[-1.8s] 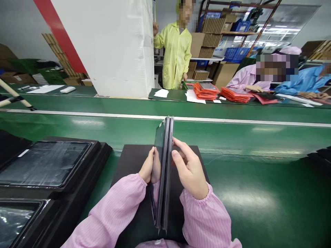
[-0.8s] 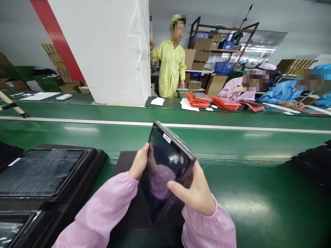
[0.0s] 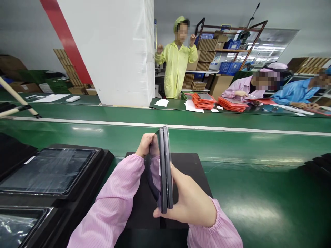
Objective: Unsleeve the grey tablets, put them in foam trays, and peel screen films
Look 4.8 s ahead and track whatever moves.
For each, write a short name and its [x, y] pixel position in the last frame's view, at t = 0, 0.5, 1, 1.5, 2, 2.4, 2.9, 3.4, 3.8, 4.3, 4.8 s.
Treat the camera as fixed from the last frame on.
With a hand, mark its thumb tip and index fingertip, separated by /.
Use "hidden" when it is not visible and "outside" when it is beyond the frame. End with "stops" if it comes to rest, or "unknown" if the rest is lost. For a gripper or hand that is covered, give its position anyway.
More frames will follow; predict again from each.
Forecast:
pair of grey tablets: [162, 169] [164, 165] [163, 153] [163, 153] [166, 171] [169, 185] [169, 194] [173, 182] [174, 175] [175, 173] [172, 172]
left hand: [150, 135]/[155, 144] [153, 132]/[157, 142] [158, 130]/[163, 140] [159, 130]/[163, 140] [159, 134]/[160, 145] [159, 138]/[160, 149] [158, 143]/[165, 151] [157, 140]/[157, 145] [158, 139]/[158, 144] [159, 138]/[158, 143] [157, 137]/[157, 142]
right hand: [151, 218]/[158, 153] [154, 211]/[158, 158] [147, 184]/[162, 146] [149, 183]/[162, 147] [174, 177]/[170, 162] [181, 183]/[176, 169] [181, 199]/[175, 172] [192, 183]/[183, 168] [194, 179]/[184, 161] [192, 174]/[183, 159] [187, 171]/[179, 156]

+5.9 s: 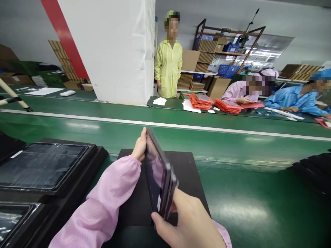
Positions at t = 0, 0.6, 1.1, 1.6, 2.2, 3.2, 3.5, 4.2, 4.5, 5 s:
pair of grey tablets: [160, 176] [153, 167] [153, 169] [154, 167] [154, 168] [145, 170] [150, 169] [152, 172] [153, 175] [161, 183]
left hand: [147, 124]/[153, 136] [147, 122]/[153, 129] [146, 123]/[155, 127] [150, 123]/[156, 128] [148, 124]/[157, 129] [146, 119]/[155, 129] [147, 121]/[155, 129] [150, 122]/[159, 128] [153, 124]/[162, 123] [170, 156]/[177, 138]
right hand: [159, 213]/[157, 201] [156, 214]/[156, 201] [163, 216]/[151, 188] [162, 183]/[156, 166] [162, 180]/[156, 165] [152, 183]/[145, 168] [158, 176]/[149, 163] [161, 176]/[151, 163] [161, 171]/[157, 154] [171, 156]/[173, 137]

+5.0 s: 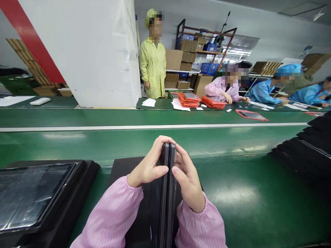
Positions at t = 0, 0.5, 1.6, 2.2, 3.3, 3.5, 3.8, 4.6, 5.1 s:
pair of grey tablets: [165, 196] [167, 200] [175, 201] [179, 207] [159, 208] [159, 214] [162, 213] stops
left hand: [171, 167]/[175, 145] [175, 174]/[179, 147] [183, 181]/[187, 158] [187, 184]/[190, 164] [144, 153]/[150, 160] [147, 155]/[154, 162] [149, 154]/[155, 161] stops
right hand: [172, 164]/[171, 143] [172, 169]/[173, 144] [182, 177]/[180, 155] [187, 180]/[183, 160] [151, 246]/[166, 199] outside/[164, 201] outside/[166, 200] outside/[166, 199] outside/[167, 199]

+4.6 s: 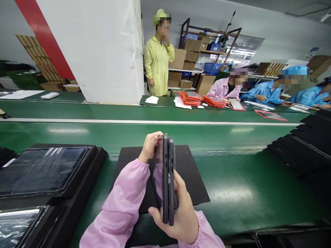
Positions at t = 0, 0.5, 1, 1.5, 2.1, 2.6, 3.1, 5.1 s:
pair of grey tablets: [166, 179] [167, 179] [167, 177] [166, 171] [166, 168] [168, 165] [169, 172] [156, 164]
right hand: [153, 206]/[170, 167] [153, 207]/[170, 167] [153, 205]/[170, 166] [152, 204]/[170, 163] [150, 202]/[170, 161] [148, 219]/[173, 156] outside/[174, 158] [164, 188]/[162, 187]

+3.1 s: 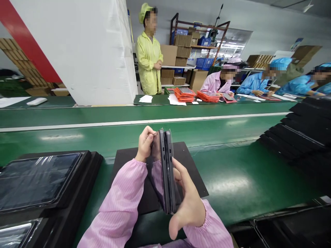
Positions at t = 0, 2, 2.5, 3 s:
pair of grey tablets: [164, 171] [153, 163] [167, 140] hidden
left hand: [153, 134]/[152, 136] [122, 137]/[132, 139] [161, 162]/[147, 147] unknown
right hand: outside/[169, 156] [162, 187]/[160, 186] [175, 129]/[196, 113] [145, 166]/[152, 141]

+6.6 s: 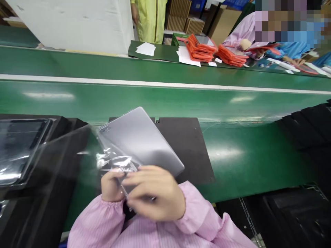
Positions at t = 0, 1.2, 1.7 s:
clear plastic sleeve: [78, 172] [138, 140] [143, 156]
right hand: [131, 198]/[130, 202] [174, 144]/[174, 136] [173, 161]/[176, 147]

